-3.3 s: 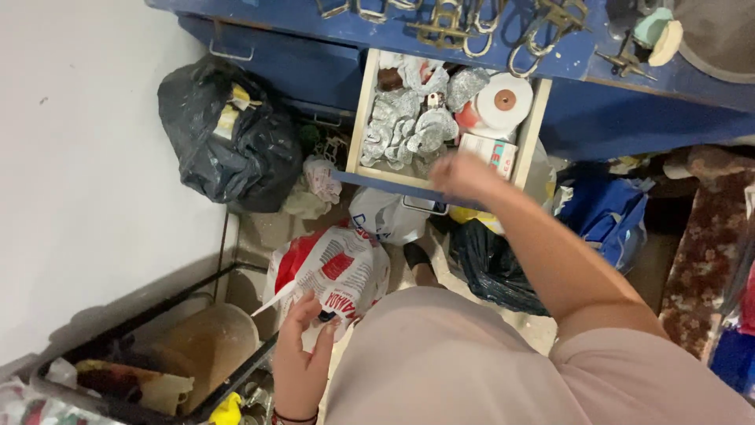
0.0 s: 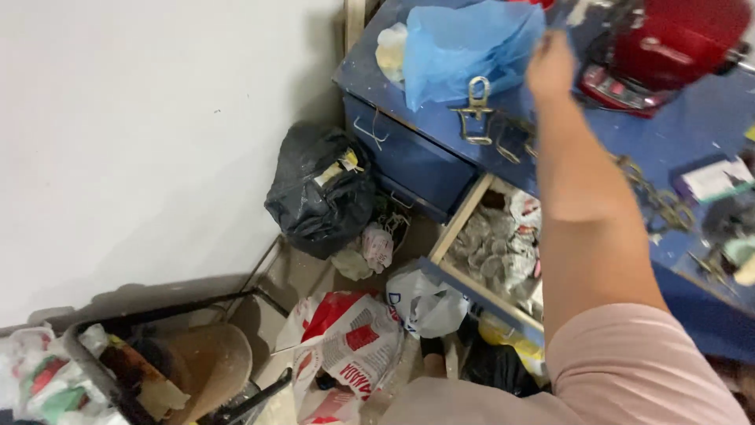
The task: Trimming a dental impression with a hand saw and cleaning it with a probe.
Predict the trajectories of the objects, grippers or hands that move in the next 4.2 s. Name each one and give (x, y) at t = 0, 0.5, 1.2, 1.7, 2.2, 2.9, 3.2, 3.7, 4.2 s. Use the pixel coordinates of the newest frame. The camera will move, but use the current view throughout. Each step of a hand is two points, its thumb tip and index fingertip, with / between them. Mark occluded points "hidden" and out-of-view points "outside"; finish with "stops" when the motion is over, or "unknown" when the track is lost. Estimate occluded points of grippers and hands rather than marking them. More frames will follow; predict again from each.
red plastic bowl: (533, 4) (464, 71) (319, 212) outside outside outside stops

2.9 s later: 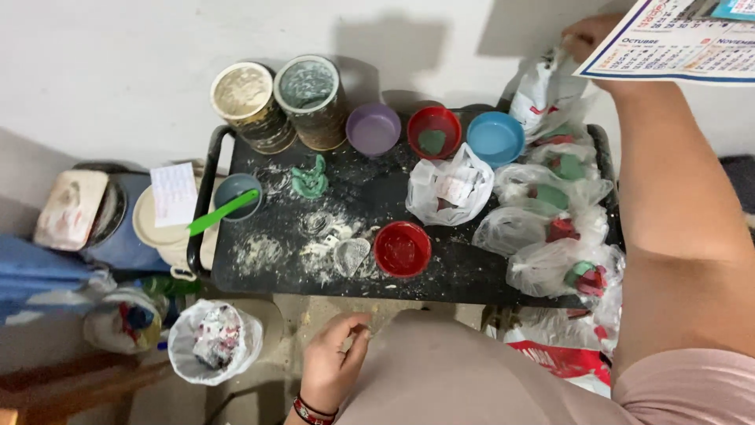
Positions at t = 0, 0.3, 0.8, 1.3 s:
small thin metal tool: (348, 342) (406, 318) (482, 286) (550, 349)
left hand: (362, 331)/(368, 320) (344, 289)/(354, 279) (500, 125)/(503, 117) (572, 29)/(562, 41)
right hand: (562, 57)/(584, 22) (540, 197)/(558, 187) (475, 283)/(488, 272) (541, 337)/(545, 324)

